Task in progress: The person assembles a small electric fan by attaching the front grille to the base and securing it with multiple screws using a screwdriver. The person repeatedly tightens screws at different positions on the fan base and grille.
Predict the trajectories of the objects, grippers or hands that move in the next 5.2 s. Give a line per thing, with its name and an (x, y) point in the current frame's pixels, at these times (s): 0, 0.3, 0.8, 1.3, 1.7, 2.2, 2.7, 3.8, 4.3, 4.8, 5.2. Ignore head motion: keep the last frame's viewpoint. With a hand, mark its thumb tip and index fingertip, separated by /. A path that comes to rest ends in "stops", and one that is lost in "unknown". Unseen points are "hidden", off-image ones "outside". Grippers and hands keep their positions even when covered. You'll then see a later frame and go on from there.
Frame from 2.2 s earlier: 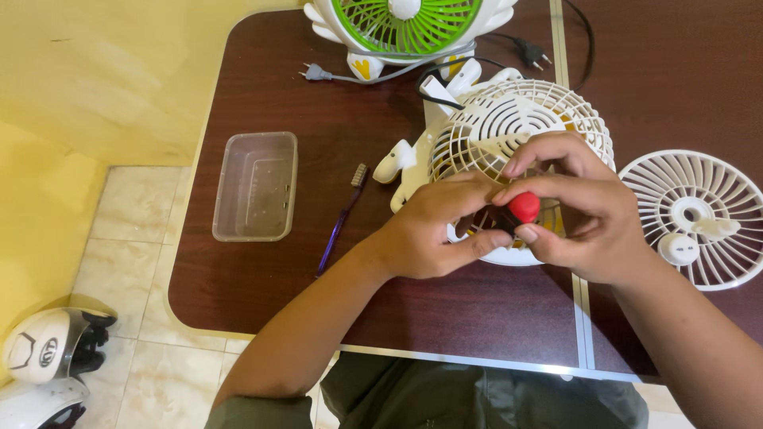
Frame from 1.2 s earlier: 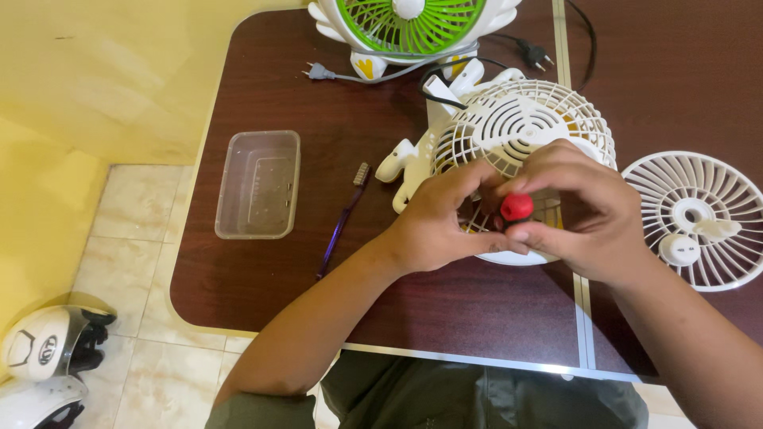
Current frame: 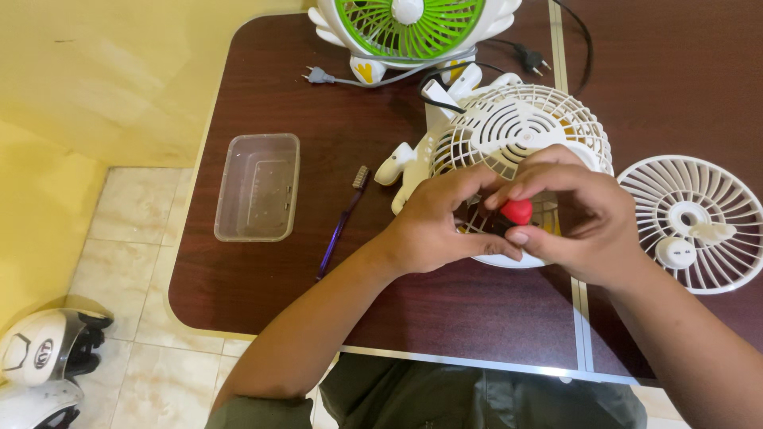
red and black screwdriver: (511, 216) (512, 215) (510, 209) (518, 207) (520, 211) (515, 216) (511, 225) (474, 175) (463, 218) (463, 250) (491, 261)
white fan with yellow blades: (515, 170) (516, 171) (513, 172) (512, 170) (512, 171) (512, 171) (509, 171) (518, 169) (518, 169) (531, 161) (560, 165)
left hand: (510, 259)/(505, 194) (508, 253)/(504, 201) (507, 252)/(506, 203) (503, 244)/(507, 188) (507, 249)/(508, 198) (509, 257)/(508, 195) (504, 261)/(501, 208) (484, 212)/(481, 174) (482, 236)/(488, 209) (469, 254)/(495, 220) (481, 249)/(517, 227)
right hand: (511, 238)/(515, 194) (519, 232)/(510, 193) (514, 227)/(510, 188) (522, 222)/(513, 188) (509, 230)/(513, 195) (507, 243)/(510, 193) (500, 256)/(508, 205) (547, 208)/(527, 175) (563, 293)/(558, 309) (542, 272)/(521, 242) (569, 264)/(548, 252)

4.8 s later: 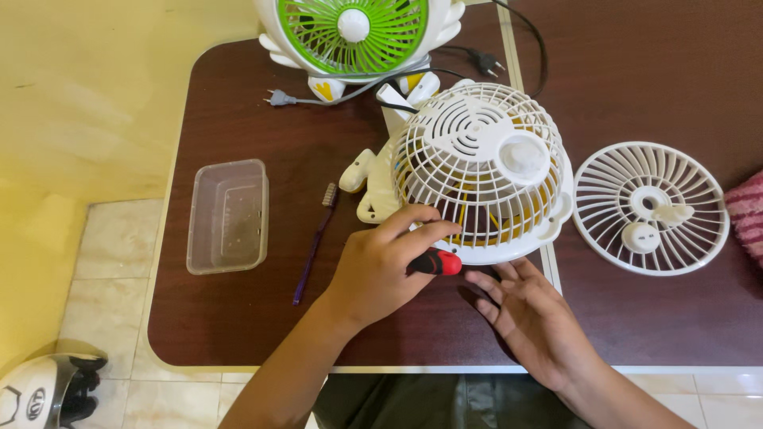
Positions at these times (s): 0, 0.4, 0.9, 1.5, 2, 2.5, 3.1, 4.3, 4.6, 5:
red and black screwdriver: (429, 262) (456, 271) (497, 261) (495, 263) (426, 250) (409, 211) (408, 212) (410, 207) (402, 196) (396, 170)
white fan with yellow blades: (478, 172) (504, 173) (537, 172) (539, 170) (552, 171) (535, 170) (510, 162) (504, 167) (509, 169) (512, 165)
left hand: (436, 265)/(455, 230) (446, 259)/(475, 236) (480, 235)/(494, 224) (477, 236)/(496, 222) (434, 235)/(447, 209) (421, 218)/(414, 192) (420, 223)/(401, 204) (432, 217)/(412, 194) (421, 199)/(409, 184) (401, 177)/(408, 165)
right hand: (511, 274)/(491, 245) (535, 263)/(517, 254) (577, 261)/(555, 251) (573, 258)/(553, 246) (618, 252)/(588, 245) (612, 237)/(584, 234) (600, 214)/(576, 221) (582, 232)/(565, 229) (537, 214)/(521, 215) (485, 225)/(472, 225)

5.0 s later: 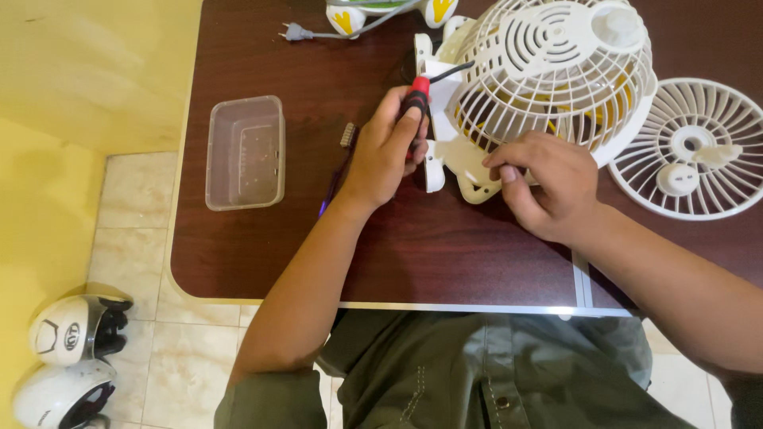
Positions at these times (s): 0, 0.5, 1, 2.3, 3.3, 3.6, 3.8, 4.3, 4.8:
red and black screwdriver: (415, 107) (434, 87) (461, 110) (482, 142) (502, 148) (492, 146) (495, 144) (486, 146) (485, 145)
left hand: (420, 113)/(428, 102) (436, 87)/(455, 61) (479, 134)/(476, 72) (510, 183)/(488, 111) (502, 173)/(500, 117) (514, 181)/(495, 116) (508, 175)/(511, 111) (511, 180)/(487, 129) (485, 161)/(507, 122)
right hand: (510, 163)/(496, 161) (528, 156)/(515, 148) (530, 144)/(521, 132) (517, 157)/(514, 160) (495, 190)/(491, 168) (498, 176)/(492, 150) (506, 167)/(491, 152) (492, 183)/(489, 154) (498, 177)/(481, 150)

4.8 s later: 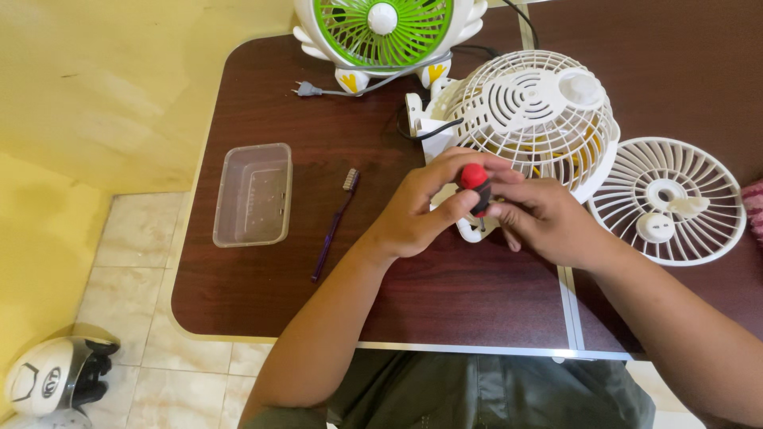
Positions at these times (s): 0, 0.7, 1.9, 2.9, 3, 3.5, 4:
red and black screwdriver: (476, 189) (474, 185) (491, 187) (485, 179) (482, 179) (487, 179) (459, 176)
left hand: (476, 204)/(494, 171) (466, 201)/(483, 163) (475, 196)/(481, 158) (479, 202)/(478, 154) (484, 210)/(478, 155) (477, 197)/(477, 149) (482, 197)/(471, 153)

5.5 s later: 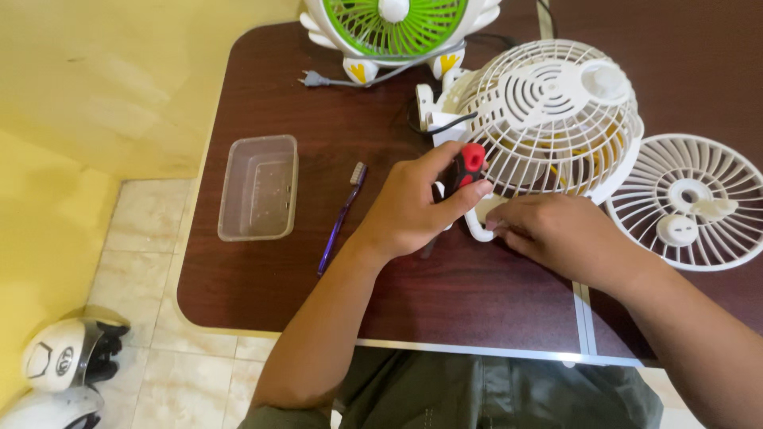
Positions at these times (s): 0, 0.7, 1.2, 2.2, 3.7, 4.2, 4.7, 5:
red and black screwdriver: (465, 174) (435, 241) (398, 250) (326, 250) (430, 231) (437, 220) (434, 234) (433, 231)
clear plastic container: (259, 188) (259, 188) (259, 188) (292, 202) (302, 208) stops
left hand: (483, 193)/(474, 165) (447, 260)/(434, 229) (392, 255)/(372, 226) (297, 264)/(286, 241) (419, 241)/(411, 239) (425, 230)/(420, 226) (439, 258)/(428, 219) (433, 247)/(426, 218)
right hand: (507, 239)/(492, 223) (488, 237)/(487, 217) (467, 262)/(461, 244) (300, 220)/(295, 212) (522, 230)/(511, 225) (564, 281)/(548, 270) (544, 239)/(539, 228) (524, 244)/(514, 222)

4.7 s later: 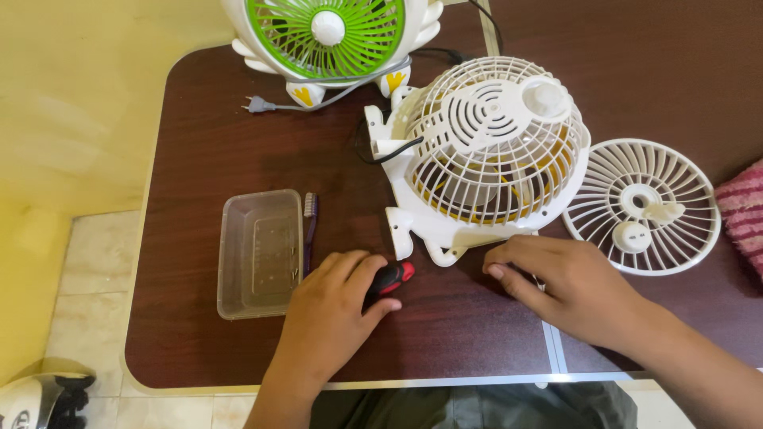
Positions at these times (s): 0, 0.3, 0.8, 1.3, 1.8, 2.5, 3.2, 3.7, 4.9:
red and black screwdriver: (387, 279) (387, 275) (382, 226) (387, 236) (393, 244) (460, 311) (454, 300) (494, 192) (546, 188)
white fan with yellow blades: (489, 153) (487, 155) (484, 154) (490, 162) (503, 168) (464, 192) (456, 174) (456, 160) (456, 160)
left hand: (395, 303)/(379, 264) (388, 291)/(378, 262) (404, 237)/(384, 202) (409, 246)/(400, 232) (404, 256)/(409, 223) (450, 325)/(485, 268) (443, 316)/(477, 290) (493, 224)/(499, 181) (574, 224)/(577, 157)
right hand: (493, 277)/(487, 265) (476, 282)/(464, 260) (483, 276)/(445, 239) (509, 262)/(484, 253) (523, 264)/(509, 255) (559, 227)/(555, 226) (554, 210)/(540, 204) (558, 191)/(545, 189) (566, 182)/(555, 168)

